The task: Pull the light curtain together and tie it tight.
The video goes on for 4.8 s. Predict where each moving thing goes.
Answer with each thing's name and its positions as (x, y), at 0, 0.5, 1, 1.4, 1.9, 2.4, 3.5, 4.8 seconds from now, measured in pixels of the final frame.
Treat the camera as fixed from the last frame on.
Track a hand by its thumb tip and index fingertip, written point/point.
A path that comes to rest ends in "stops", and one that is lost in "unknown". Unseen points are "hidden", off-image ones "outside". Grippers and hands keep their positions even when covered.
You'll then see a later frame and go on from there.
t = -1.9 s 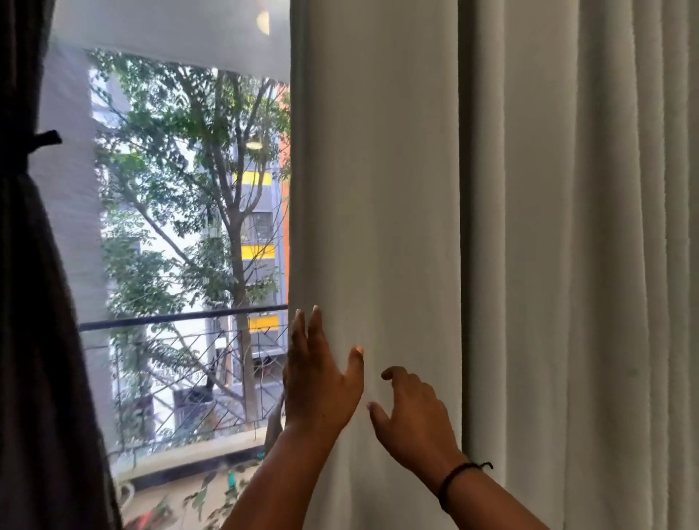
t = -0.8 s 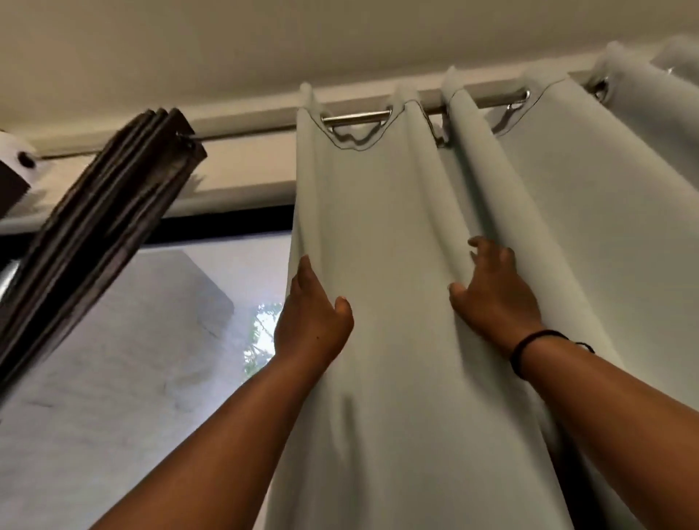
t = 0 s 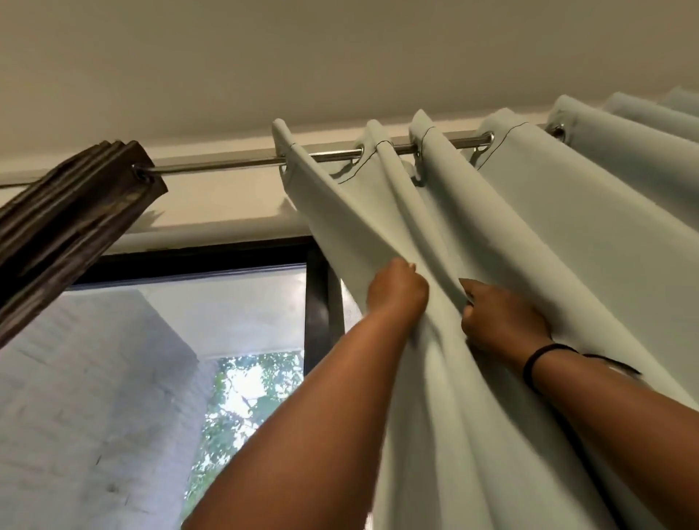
light grey-green curtain panel: (470, 339) (423, 342) (368, 294) (393, 341) (458, 313) (376, 313) (488, 309) (391, 316)
left hand: (412, 268)/(408, 274) (352, 292)/(339, 292) (237, 236)/(255, 254) (297, 271)/(278, 270) (376, 230)/(342, 232) (323, 198)/(325, 231) (417, 230)/(393, 241) (376, 222)/(367, 237)
right hand: (472, 302)/(455, 284) (437, 302)/(441, 296) (245, 270)/(244, 272) (368, 243)/(378, 245) (469, 251)/(465, 249) (315, 225)/(310, 229) (512, 234)/(517, 237) (364, 242)/(359, 250)

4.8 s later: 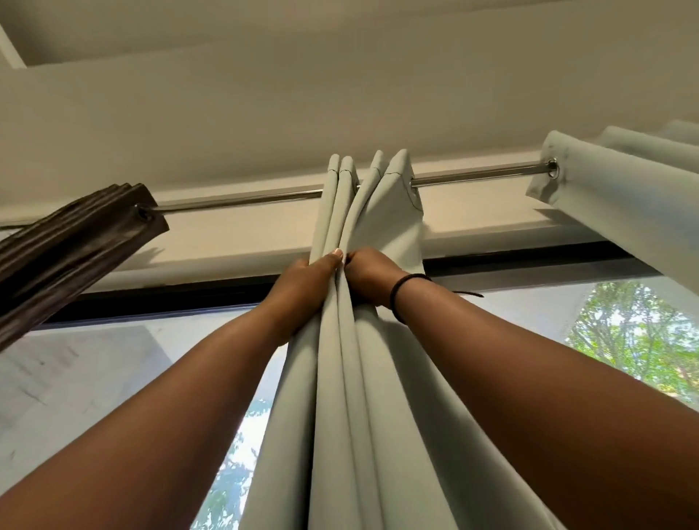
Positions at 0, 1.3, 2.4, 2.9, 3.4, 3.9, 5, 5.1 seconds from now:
light grey-green curtain panel: (355, 350) (521, 369) (407, 391) (394, 424) outside outside hidden hidden
left hand: (343, 249)/(340, 266) (499, 289)/(490, 300) (407, 310)/(403, 317) outside/(428, 500) outside unknown
right hand: (336, 270)/(333, 280) (519, 306)/(505, 314) (392, 288)/(387, 309) (369, 507)/(385, 507) outside outside unknown

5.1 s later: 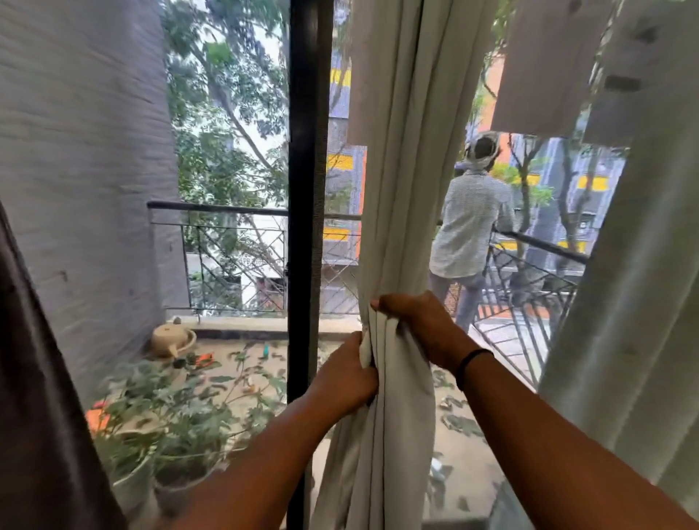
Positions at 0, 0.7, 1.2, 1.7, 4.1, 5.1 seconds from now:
light grey-green curtain panel: (395, 251) (403, 244) (400, 250) (399, 248) (412, 264) (392, 257)
light fabric tieback strap: hidden (321, 376) (414, 353) (413, 354) (404, 348) (296, 310)
left hand: (388, 361)/(387, 346) (338, 330)/(348, 355) (425, 350)/(396, 361) (428, 358)/(378, 317) (436, 351)/(425, 341) (306, 306)/(312, 303)
right hand: (368, 304)/(371, 305) (383, 305)/(380, 297) (388, 304)/(386, 307) (392, 314)/(386, 331) (419, 318)/(406, 304) (359, 327)/(378, 312)

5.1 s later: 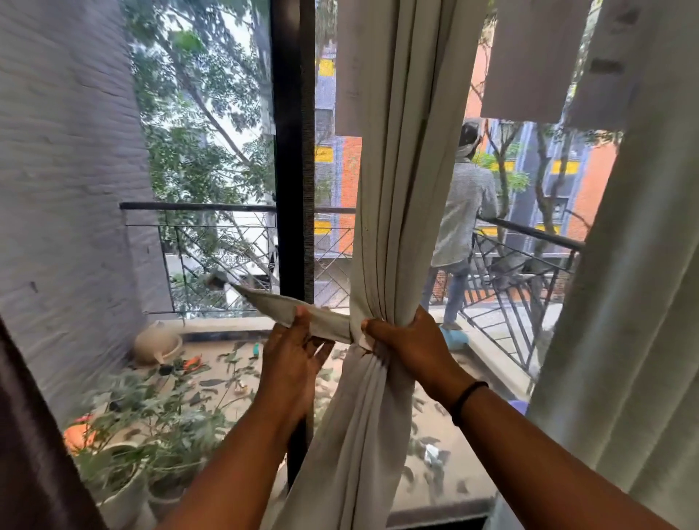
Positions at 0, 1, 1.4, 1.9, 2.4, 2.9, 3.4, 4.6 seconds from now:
light grey-green curtain panel: (393, 251) (407, 230) (438, 226) (459, 221) (481, 215) (463, 207) (464, 202) (427, 230)
light fabric tieback strap: (295, 313) (302, 349) (347, 362) (435, 358) (516, 354) (507, 347) (479, 360) (419, 391)
left hand: (305, 308)/(311, 304) (341, 338)/(350, 337) (372, 338)/(368, 333) unknown
right hand: (363, 326)/(382, 310) (364, 324)/(400, 315) (411, 326)/(433, 303) unknown

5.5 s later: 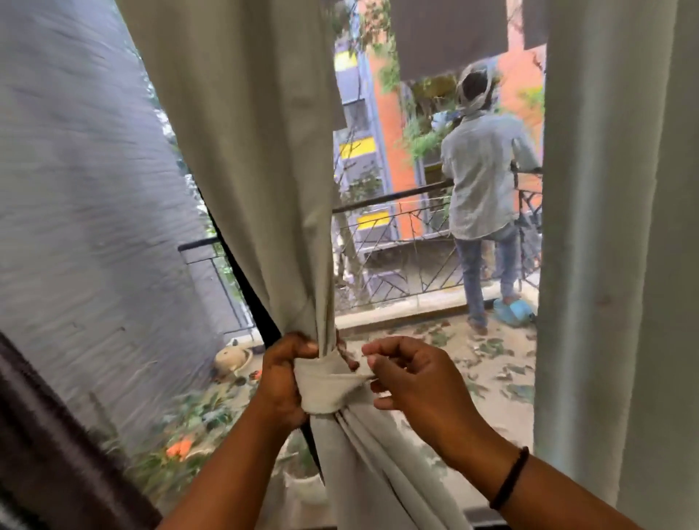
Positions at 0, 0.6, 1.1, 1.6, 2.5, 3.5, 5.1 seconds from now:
light grey-green curtain panel: (289, 251) (293, 291) (299, 302) (298, 301) (240, 287) (269, 265) (255, 269)
light fabric tieback strap: (328, 385) (322, 406) (323, 402) (335, 403) (258, 381) (275, 366) (265, 378)
left hand: (324, 358)/(344, 346) (329, 348)/(352, 340) (326, 346)/(345, 340) (331, 357)/(341, 359) (248, 350)/(288, 347) (280, 322)/(311, 334) (288, 336)/(273, 345)
right hand: (370, 356)/(361, 350) (361, 436)/(357, 409) (379, 400)/(356, 399) (365, 376)/(356, 375) (279, 371)/(276, 365) (299, 372)/(293, 359) (271, 379)/(280, 364)

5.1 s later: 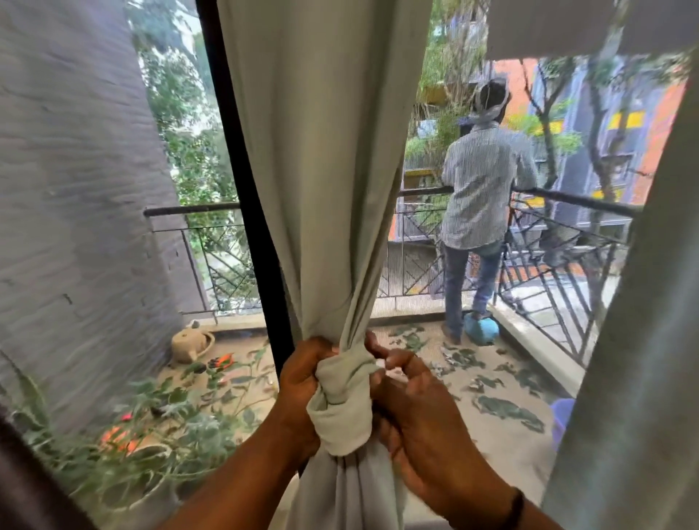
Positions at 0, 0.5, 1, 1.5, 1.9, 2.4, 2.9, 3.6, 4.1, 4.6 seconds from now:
light grey-green curtain panel: (333, 251) (353, 248) (347, 243) (326, 243) (329, 244) (326, 242) (349, 244) (362, 269) (351, 291) (366, 279)
light fabric tieback strap: (344, 399) (359, 384) (367, 376) (351, 383) (345, 382) (351, 341) (373, 348) (390, 336) (373, 337) (371, 339)
left hand: (365, 343)/(357, 355) (376, 344)/(386, 336) (385, 376)/(364, 310) (353, 377)/(348, 315) (358, 360)/(342, 313) (341, 339)/(346, 309) (380, 336)/(358, 304) (389, 328)/(384, 310) (377, 325)/(368, 302) (388, 410)/(364, 372)
right hand: (354, 402)/(367, 382) (381, 354)/(372, 325) (376, 364)/(373, 355) (356, 354)/(352, 335) (353, 345)/(354, 337) (398, 280)/(387, 274) (378, 304)/(355, 317) (391, 288)/(392, 310) (374, 288)/(372, 286) (390, 343)/(369, 347)

